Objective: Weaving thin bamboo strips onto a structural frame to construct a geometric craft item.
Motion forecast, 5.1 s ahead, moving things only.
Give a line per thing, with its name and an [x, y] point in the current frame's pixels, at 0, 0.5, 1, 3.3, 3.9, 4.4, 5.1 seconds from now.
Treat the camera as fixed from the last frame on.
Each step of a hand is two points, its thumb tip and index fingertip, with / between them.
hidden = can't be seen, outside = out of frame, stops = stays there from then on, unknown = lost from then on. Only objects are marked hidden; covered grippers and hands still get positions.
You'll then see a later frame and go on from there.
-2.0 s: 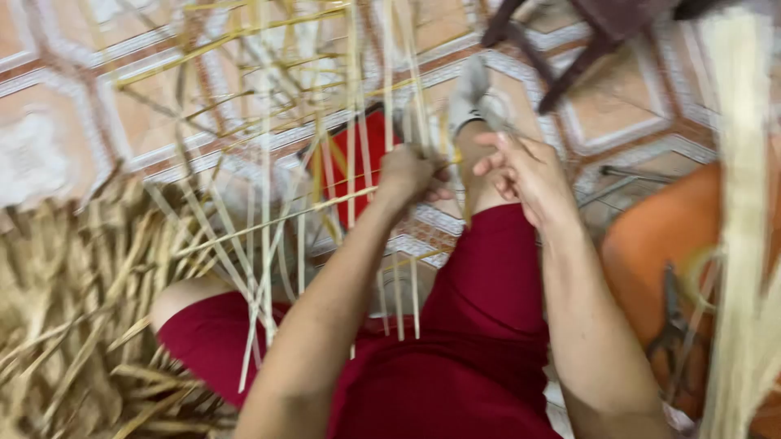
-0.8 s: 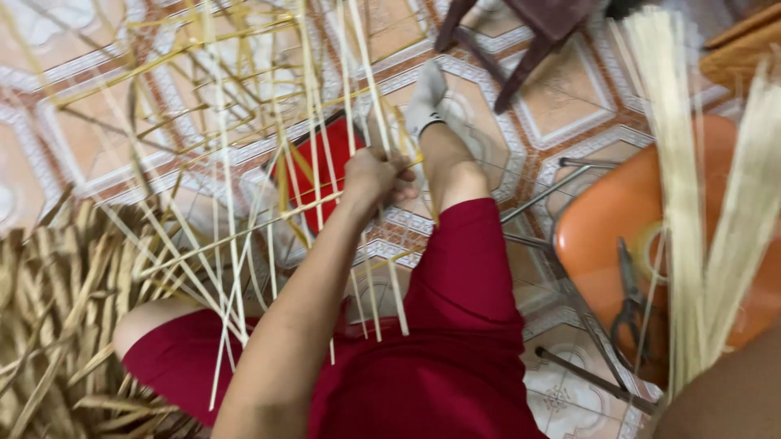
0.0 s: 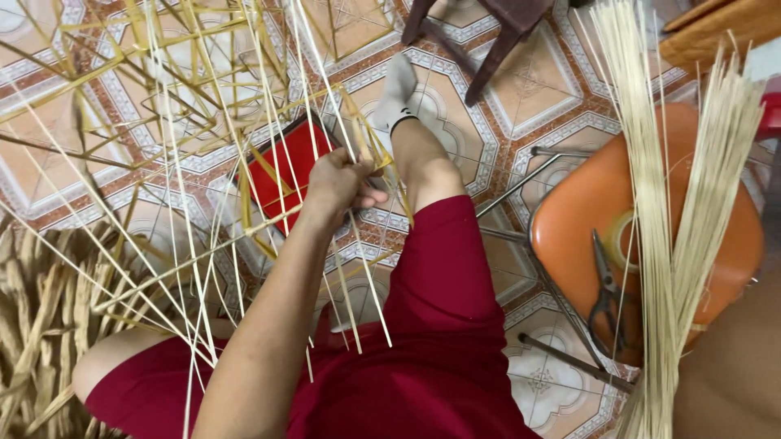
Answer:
yellow frame with bamboo strips attached: [232, 183] [233, 184] [232, 181] [220, 182] [211, 177] stops
single thin bamboo strip: hidden hidden hidden [457, 62] [407, 68] [357, 141] [359, 156]
left hand: [367, 158]/[371, 162] [366, 158]/[369, 162] [364, 155]/[368, 159] [360, 160]/[364, 159] [353, 153]/[358, 152] [348, 148]/[354, 145] [345, 144]/[351, 144]

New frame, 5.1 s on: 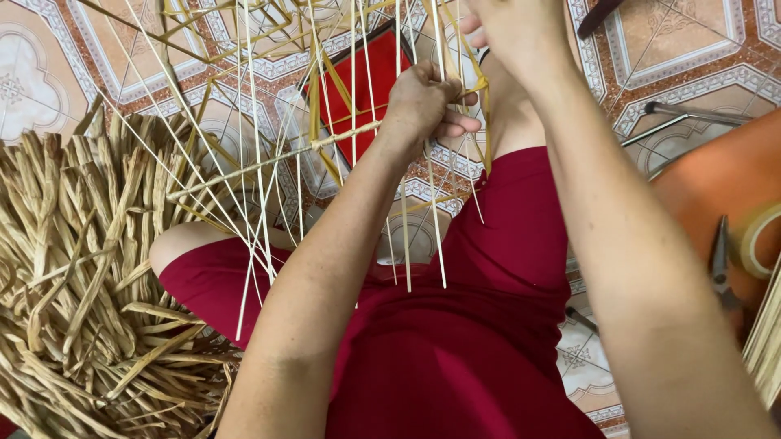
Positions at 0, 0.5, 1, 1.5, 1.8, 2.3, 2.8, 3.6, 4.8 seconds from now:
single thin bamboo strip: [463, 98] [465, 121] [465, 137] [463, 128] [463, 129] [471, 142] [470, 141] [467, 96] [460, 82]
left hand: [451, 80]/[456, 82] [454, 83]/[452, 79] [453, 83]/[451, 71] [453, 83]/[455, 70] [454, 81]/[455, 69] [456, 79]/[461, 68] [454, 83]/[462, 71] [453, 97]/[465, 99] [464, 95]/[459, 98]
right hand: outside/[465, 8] [475, 163]/[467, 151] [473, 183]/[460, 182] [460, 176]/[452, 169] [448, 189]/[437, 198] [467, 200]/[461, 214] [469, 203]/[463, 217] [446, 132]/[453, 100] [513, 53]/[489, 68]

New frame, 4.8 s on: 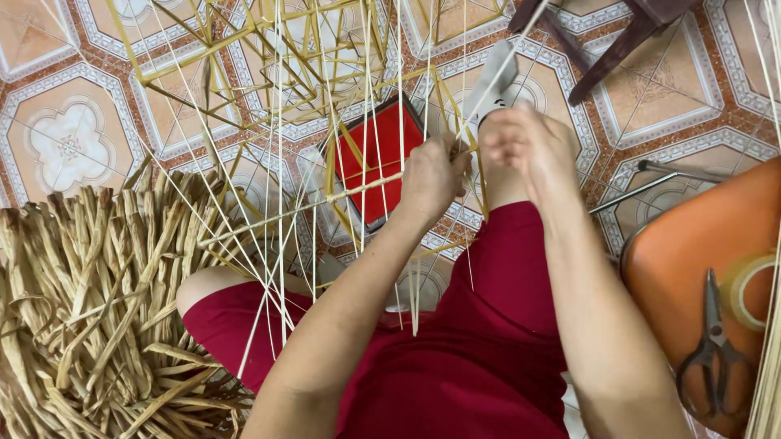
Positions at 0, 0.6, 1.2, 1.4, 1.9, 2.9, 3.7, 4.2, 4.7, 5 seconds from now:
right hand: [511, 116]/[491, 128] [509, 137]/[503, 153] [505, 139]/[495, 146] [486, 182]/[486, 177] [499, 172]/[506, 171] [478, 147]/[466, 150] [490, 159]/[489, 158] [492, 153]/[488, 150] [484, 152]/[482, 145] [481, 152]/[473, 144]

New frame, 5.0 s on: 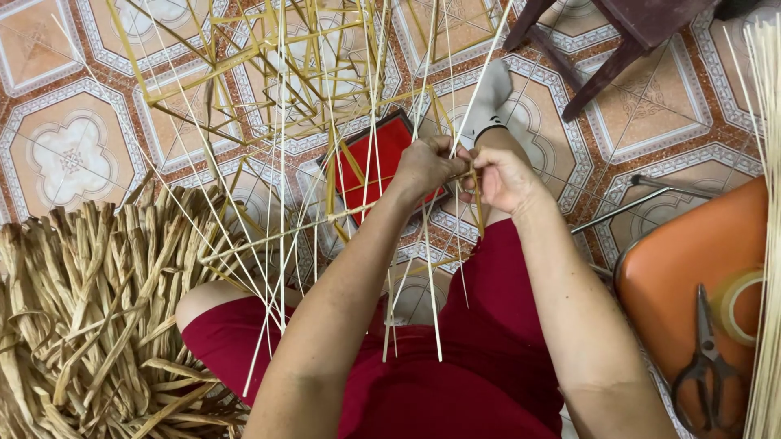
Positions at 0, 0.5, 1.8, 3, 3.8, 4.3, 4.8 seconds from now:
right hand: [474, 162]/[465, 155] [478, 165]/[476, 157] [482, 170]/[479, 164] stops

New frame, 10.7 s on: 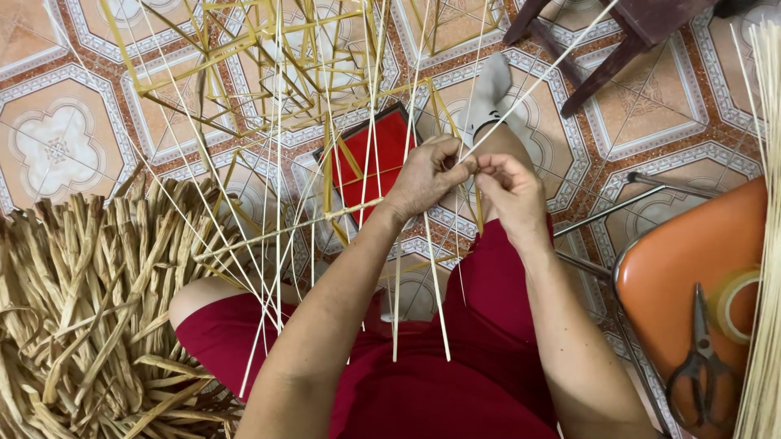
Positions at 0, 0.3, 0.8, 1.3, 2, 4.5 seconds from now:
yellow frame with bamboo strips attached: [314, 159] [313, 157] [312, 157] [309, 155] [310, 157] [375, 175]
left hand: [475, 163]/[456, 170] [473, 159]/[462, 163] [467, 174]/[460, 161] [474, 175]/[460, 164] [473, 175]/[464, 158] [226, 291]/[250, 277]
right hand: [481, 175]/[479, 163] [480, 166]/[481, 162] [476, 161]/[479, 160] [487, 157]/[490, 162] [484, 154]/[486, 158] [621, 108]/[616, 112]

